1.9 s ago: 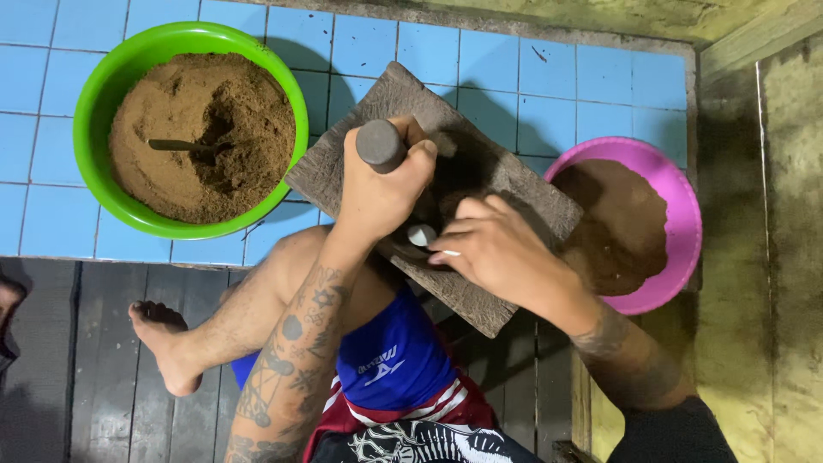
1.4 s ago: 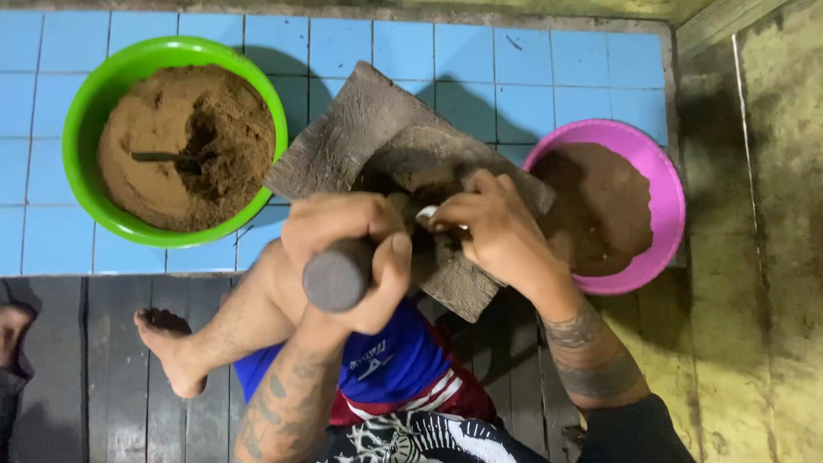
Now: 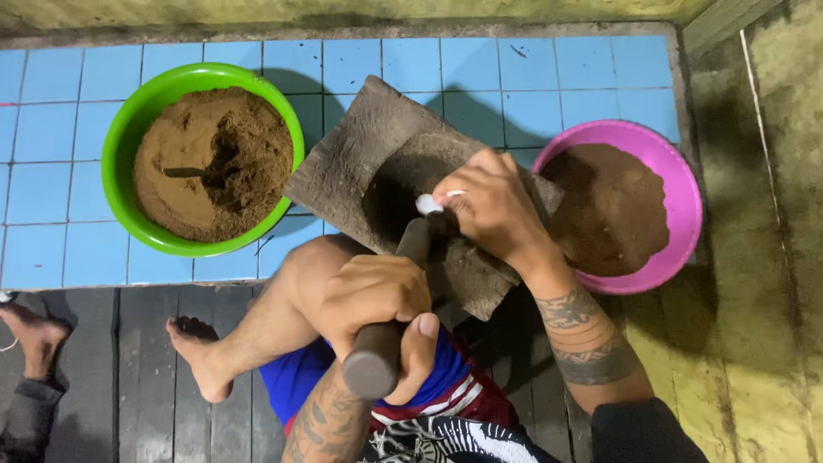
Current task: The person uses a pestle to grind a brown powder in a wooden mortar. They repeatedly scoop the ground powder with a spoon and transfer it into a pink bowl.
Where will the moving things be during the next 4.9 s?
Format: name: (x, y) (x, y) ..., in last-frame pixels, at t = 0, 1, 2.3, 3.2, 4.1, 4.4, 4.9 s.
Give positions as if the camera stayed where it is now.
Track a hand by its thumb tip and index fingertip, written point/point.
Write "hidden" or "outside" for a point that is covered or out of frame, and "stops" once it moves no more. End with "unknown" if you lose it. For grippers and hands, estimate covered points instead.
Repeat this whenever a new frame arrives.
dark wooden pestle: (390, 309) (390, 300) (377, 307) (376, 315) (384, 295) (383, 259) (398, 266)
white plastic spoon: (441, 199) (452, 181) (435, 206) (438, 210) (440, 213) (449, 185) (433, 200)
left hand: (434, 301)/(404, 337) (429, 291)/(406, 319) (423, 304)/(400, 341) (423, 310)/(392, 344) (428, 288)/(403, 316) (413, 248)/(403, 278) (427, 252)/(414, 290)
right hand: (436, 199)/(445, 203) (464, 181)/(449, 185) (437, 205)/(440, 218) (462, 219)/(436, 215) (454, 215)/(440, 221) (467, 193)/(446, 192) (443, 214)/(428, 211)

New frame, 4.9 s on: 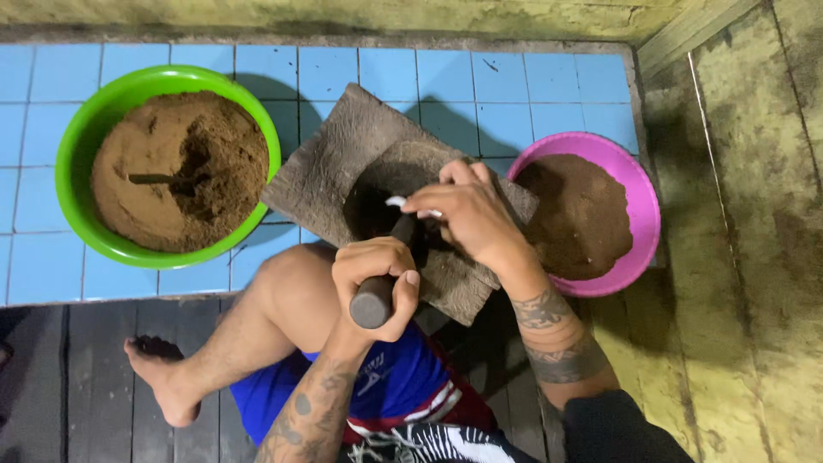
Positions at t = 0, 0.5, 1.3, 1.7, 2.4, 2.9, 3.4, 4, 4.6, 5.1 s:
dark wooden pestle: (383, 273) (365, 265) (376, 275) (374, 298) (383, 283) (374, 302) (373, 320) (389, 271) (366, 267) (363, 266)
white plastic spoon: (413, 206) (421, 194) (426, 193) (422, 188) (422, 210) (419, 213) (421, 219) (422, 189) (419, 202) (419, 206)
left hand: (413, 258)/(399, 297) (393, 249)/(385, 285) (410, 270)/(396, 295) (414, 306)/(400, 333) (419, 270)/(400, 306) (415, 296)/(399, 333) (419, 324)/(388, 357) (423, 264)/(410, 293) (396, 250)/(388, 285) (395, 251)/(372, 283)
right hand: (422, 220)/(408, 217) (439, 207)/(419, 203) (436, 196)/(423, 198) (432, 186)/(420, 196) (427, 212)/(424, 219) (429, 226)/(424, 223) (440, 219)/(415, 228) (425, 193)/(417, 194) (437, 219)/(421, 213) (433, 229)/(410, 201)

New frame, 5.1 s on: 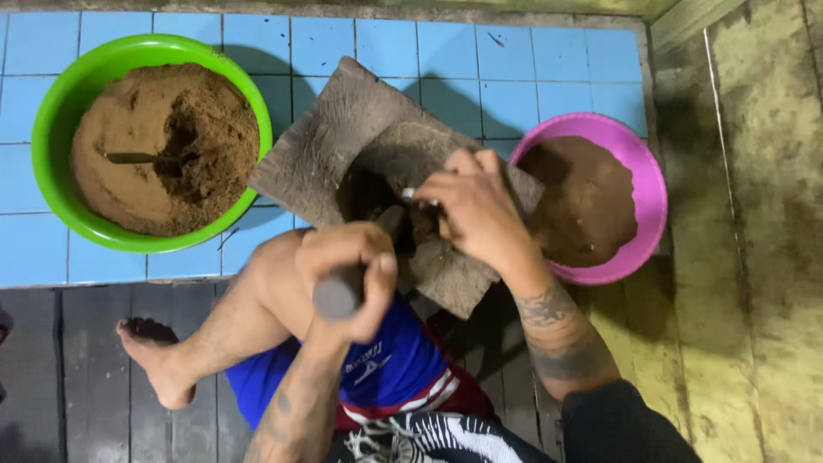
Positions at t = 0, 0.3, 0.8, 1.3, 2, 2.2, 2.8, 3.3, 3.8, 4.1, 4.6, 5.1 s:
dark wooden pestle: (356, 266) (373, 262) (381, 270) (366, 262) (359, 274) (359, 276) (357, 278) (365, 266) (368, 271) (372, 275) (363, 277) (364, 277)
white plastic spoon: (418, 195) (422, 177) (411, 197) (430, 177) (431, 196) (418, 186) (427, 177) (549, 166) (679, 229) (628, 244) (571, 245) (613, 245)
left hand: (391, 251)/(367, 284) (408, 253)/(383, 276) (414, 259)/(399, 292) (398, 247)/(382, 280) (392, 260)/(375, 289) (391, 260)/(376, 289) (388, 262)/(375, 295) (397, 255)/(384, 284) (398, 260)/(379, 288) (398, 262)/(377, 290) (388, 281)/(377, 298) (391, 273)/(382, 300)
right hand: (433, 220)/(409, 190) (445, 186)/(416, 180) (420, 223)/(409, 208) (432, 183)/(425, 184) (438, 200)/(434, 198) (412, 186)/(407, 183) (436, 174)/(428, 168) (588, 165)/(575, 153) (708, 238)/(701, 230) (630, 250)/(635, 244) (571, 257)/(580, 248) (610, 259)/(616, 252)

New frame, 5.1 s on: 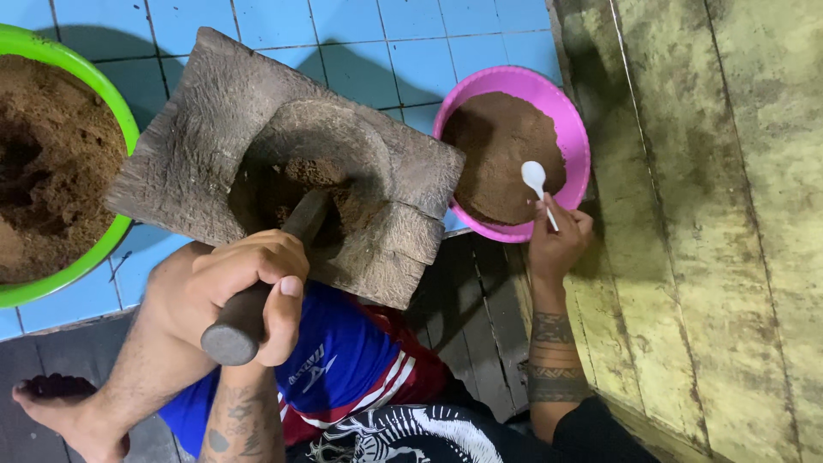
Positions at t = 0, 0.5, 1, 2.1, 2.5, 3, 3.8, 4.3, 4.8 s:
dark wooden pestle: (264, 283) (265, 280) (264, 282) (265, 274) (257, 281) (258, 276) (259, 276) (252, 281) (245, 310)
white plastic spoon: (541, 193) (511, 186) (489, 185) (541, 213) (546, 193) (549, 142) (538, 136) (508, 152) (322, 151)
left hand: (294, 274)/(294, 305) (294, 267)/(289, 301) (299, 269)/(277, 300) (302, 272)/(294, 299) (294, 267)/(285, 298) (292, 263)/(283, 298) (294, 255)/(286, 292) (295, 258)/(284, 293) (299, 282)/(286, 323)
right hand: (540, 207)/(545, 199) (500, 198)/(511, 191) (487, 206)/(492, 188) (536, 225)/(536, 219) (541, 206)/(542, 201) (550, 163)/(547, 153) (538, 156)/(537, 145) (519, 174)/(523, 156) (339, 155)/(330, 154)

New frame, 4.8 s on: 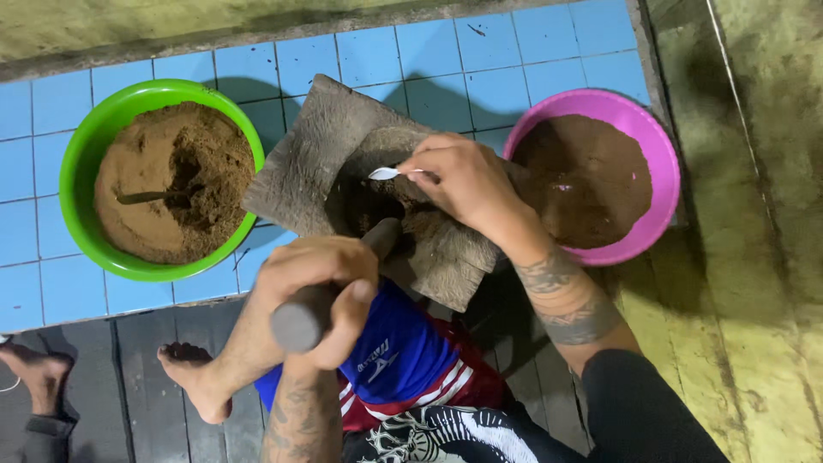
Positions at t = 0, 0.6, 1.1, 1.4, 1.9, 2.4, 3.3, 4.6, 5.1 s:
dark wooden pestle: (329, 291) (331, 256) (346, 263) (295, 299) (278, 302) (287, 313) (322, 299) (333, 249) (333, 253)
left hand: (369, 274)/(357, 306) (363, 230)/(359, 262) (374, 243)/(373, 270) (339, 274)/(329, 307) (329, 273)/(320, 315) (333, 300)/(314, 328) (367, 285)/(340, 312) (363, 229)/(356, 258) (365, 233)/(355, 258)
right hand: (412, 175)/(405, 175) (400, 177)/(392, 173) (410, 164)/(401, 173) (408, 178)/(393, 183) (415, 178)/(390, 188) (393, 178)/(397, 186) (426, 167)/(400, 186) (426, 159)/(406, 166) (428, 182)/(392, 175)

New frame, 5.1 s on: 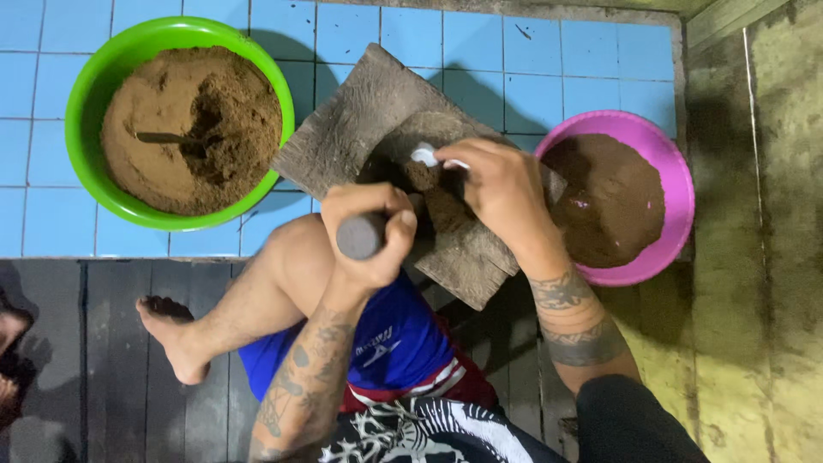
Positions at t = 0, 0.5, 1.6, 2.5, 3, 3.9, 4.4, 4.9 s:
dark wooden pestle: (374, 226) (377, 233) (362, 251) (369, 259) (367, 272) (355, 241) stops
white plastic spoon: (437, 158) (439, 152) (442, 173) (429, 178) (436, 173) (461, 204) (440, 166) (438, 165)
left hand: (412, 211)/(395, 235) (414, 222)/(402, 247) (396, 223)/(374, 260) (413, 246)/(394, 281) (409, 253)/(395, 290) (393, 220)/(379, 250) (391, 222)/(382, 247) (388, 226)/(377, 250)
right hand: (470, 170)/(437, 156) (473, 164)/(436, 160) (480, 190)/(437, 179) (460, 200)/(431, 184) (457, 181)/(429, 176) (471, 199)/(461, 199) (435, 158)/(432, 153) (448, 155)/(440, 152)

